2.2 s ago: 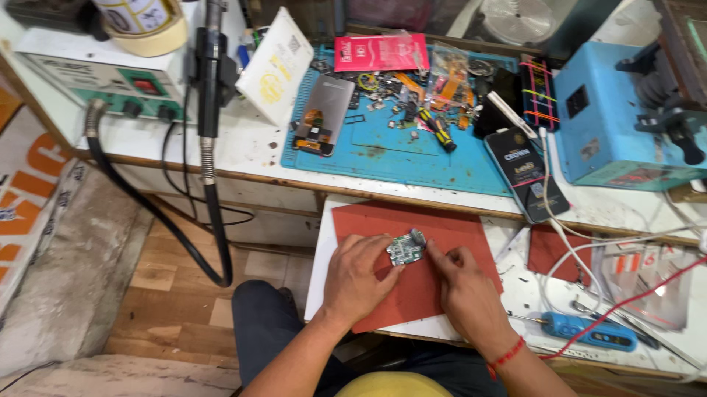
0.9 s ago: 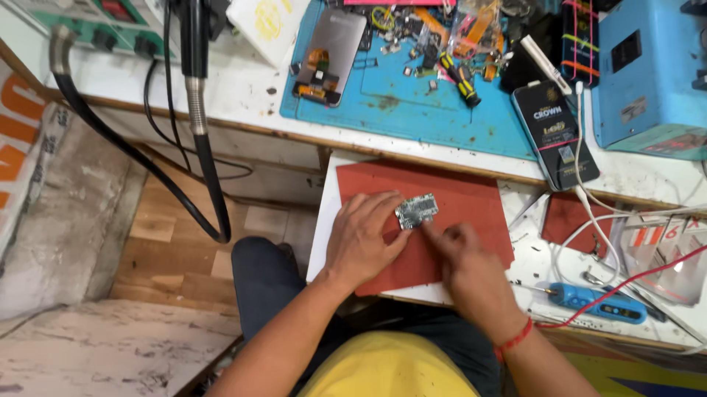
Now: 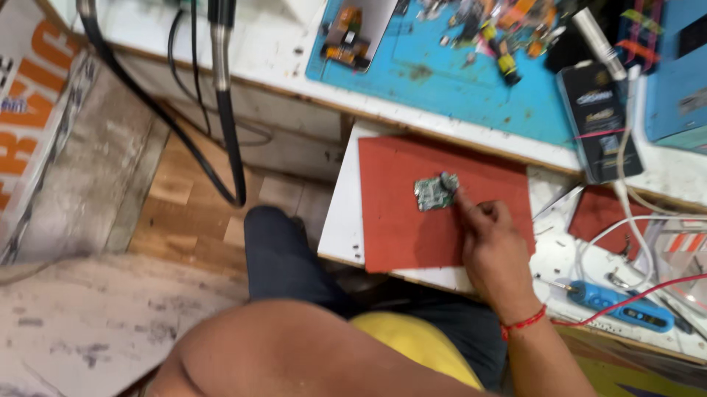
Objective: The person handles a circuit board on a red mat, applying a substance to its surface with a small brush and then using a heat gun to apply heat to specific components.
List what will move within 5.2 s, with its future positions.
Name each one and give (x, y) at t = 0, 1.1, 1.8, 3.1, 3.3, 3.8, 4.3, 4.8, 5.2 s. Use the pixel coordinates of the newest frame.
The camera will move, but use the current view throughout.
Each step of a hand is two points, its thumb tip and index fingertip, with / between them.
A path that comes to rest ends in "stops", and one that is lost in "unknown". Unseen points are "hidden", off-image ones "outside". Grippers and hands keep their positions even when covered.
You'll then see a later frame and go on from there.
small green circuit board: (434, 193) (421, 209) (419, 207) (424, 206) (423, 211) (425, 210) (422, 210) stops
small cleaning brush: (451, 184) (435, 204) (437, 210) (420, 218) (425, 220) (434, 221) (444, 194) (436, 204) (436, 193)
left hand: (532, 391)/(560, 325) (418, 229)/(411, 192) (417, 228)/(406, 196) (414, 228)/(407, 187) (414, 233)/(401, 197) stops
right hand: (470, 226)/(458, 194) (462, 238)/(442, 205) (464, 238)/(433, 206) (454, 249)/(430, 221) (458, 266)/(436, 227) (460, 257)/(436, 219) (471, 237)/(456, 198) (462, 242)/(440, 204) (468, 234)/(448, 192)

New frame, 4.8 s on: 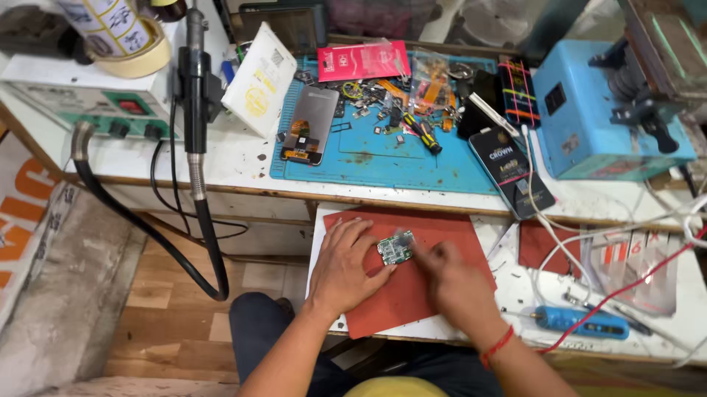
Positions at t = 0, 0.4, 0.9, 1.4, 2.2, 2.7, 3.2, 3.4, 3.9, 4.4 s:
small cleaning brush: (410, 241) (408, 232) (407, 237) (405, 241) (417, 249) (418, 234) (411, 237) (417, 231) (406, 239) (389, 252)
right hand: (438, 273)/(413, 241) (442, 264)/(418, 230) (435, 264)/(411, 237) (434, 274)/(410, 244) (441, 275)/(417, 242) (450, 267)/(429, 236) (443, 269)/(417, 239) (446, 276)/(419, 246) (437, 265)/(413, 236) (435, 270)/(405, 250)

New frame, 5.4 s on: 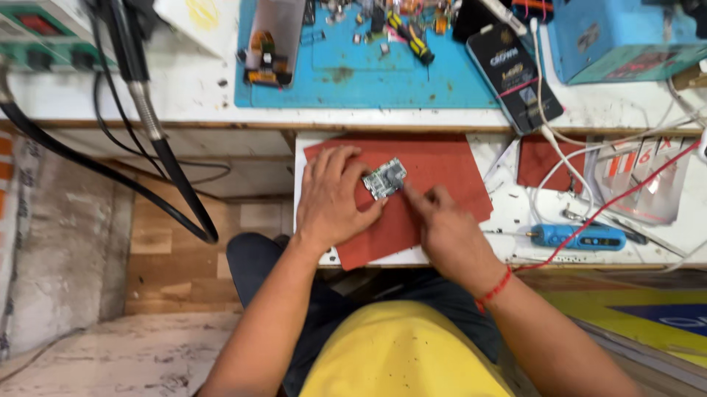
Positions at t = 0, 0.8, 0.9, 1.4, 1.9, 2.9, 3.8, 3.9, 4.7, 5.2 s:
small cleaning brush: (399, 180) (402, 161) (383, 185) (385, 183) (400, 167) (406, 165) (397, 163) (385, 183) (402, 165) (398, 157)
right hand: (431, 220)/(409, 183) (434, 200)/(411, 168) (428, 218)/(397, 184) (427, 214)/(399, 178) (430, 208)/(396, 169) (443, 205)/(416, 168) (431, 205)/(399, 175) (433, 205)/(399, 175) (432, 206)/(397, 173) (435, 199)/(403, 168)

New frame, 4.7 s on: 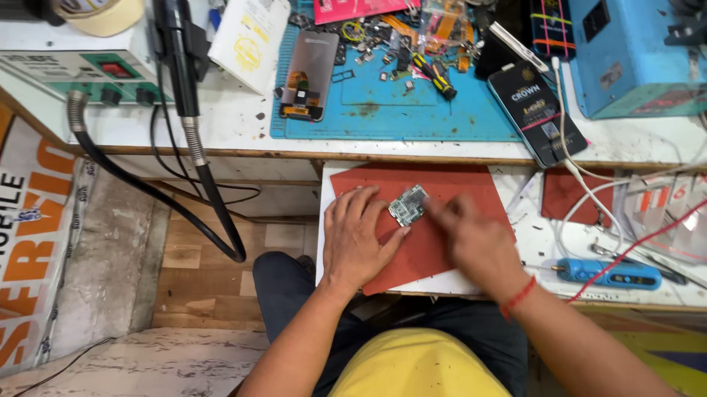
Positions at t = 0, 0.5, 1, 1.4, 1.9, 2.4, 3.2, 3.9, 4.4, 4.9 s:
small green circuit board: (409, 205) (408, 211) (407, 214) (407, 210) (384, 241) (404, 211) (404, 209) (402, 205) stops
small cleaning brush: (423, 202) (419, 195) (423, 202) (405, 218) (390, 228) (432, 193) (398, 216) (400, 204) (411, 206) (421, 190)
left hand: (404, 234)/(384, 205) (406, 236)/(387, 209) (404, 233)/(392, 203) (401, 228)/(390, 201) (395, 226)/(386, 188) (395, 235)/(388, 197) (402, 226)/(389, 188) (398, 226)/(390, 192) (399, 226)/(383, 190) (400, 227)/(383, 199)
right hand: (453, 242)/(418, 209) (456, 235)/(424, 205) (453, 241)/(430, 205) (453, 236)/(418, 210) (436, 248)/(402, 226) (458, 212)/(419, 185) (445, 220)/(404, 211) (442, 236)/(409, 206) (445, 234)/(416, 204) (456, 227)/(432, 193)

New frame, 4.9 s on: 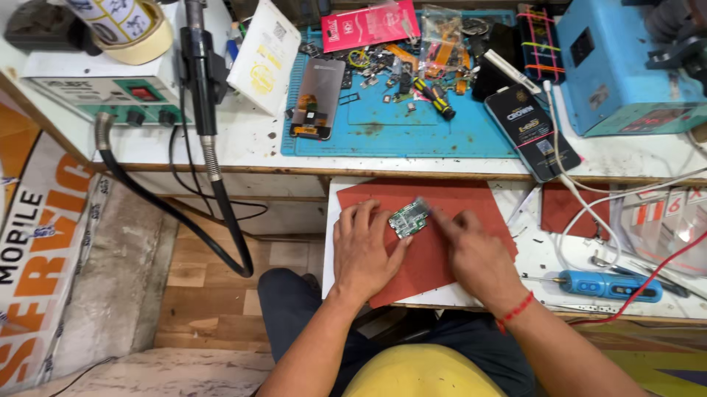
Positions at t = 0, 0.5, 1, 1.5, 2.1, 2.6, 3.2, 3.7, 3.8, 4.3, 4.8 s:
small cleaning brush: (425, 206) (425, 202) (423, 204) (422, 214) (413, 230) (419, 222) (422, 211) (423, 210) (408, 232) (412, 231) (405, 234)
right hand: (460, 243)/(437, 209) (459, 236)/(437, 204) (459, 239)/(437, 208) (456, 252)/(428, 214) (452, 265)/(422, 230) (461, 249)/(427, 223) (458, 243)/(430, 212) (455, 243)/(433, 214) (444, 270)/(416, 234) (450, 266)/(421, 234) (444, 259)/(413, 233)

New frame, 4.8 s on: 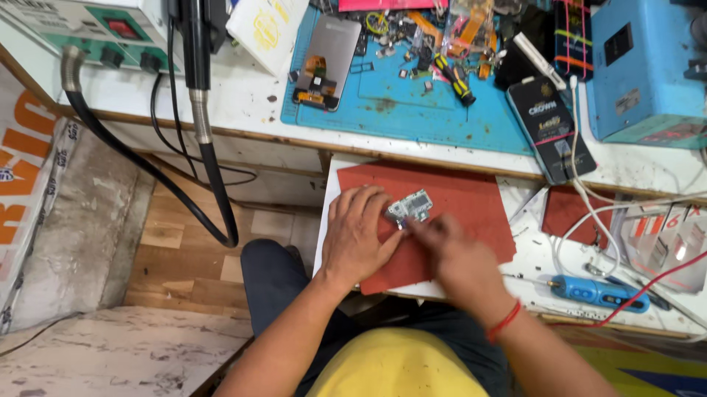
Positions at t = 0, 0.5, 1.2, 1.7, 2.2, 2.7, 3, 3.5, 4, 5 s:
small cleaning brush: (402, 218) (426, 207) (417, 213) (423, 201) (430, 190) (429, 198) (421, 215) (412, 209) (404, 210) (410, 215)
right hand: (440, 248)/(411, 218) (455, 230)/(430, 206) (450, 241)/(420, 213) (455, 233)/(429, 200) (462, 224)/(442, 191) (462, 240)/(441, 201) (447, 244)/(421, 206) (445, 242)/(416, 206) (449, 241)/(412, 212) (444, 250)/(418, 217)

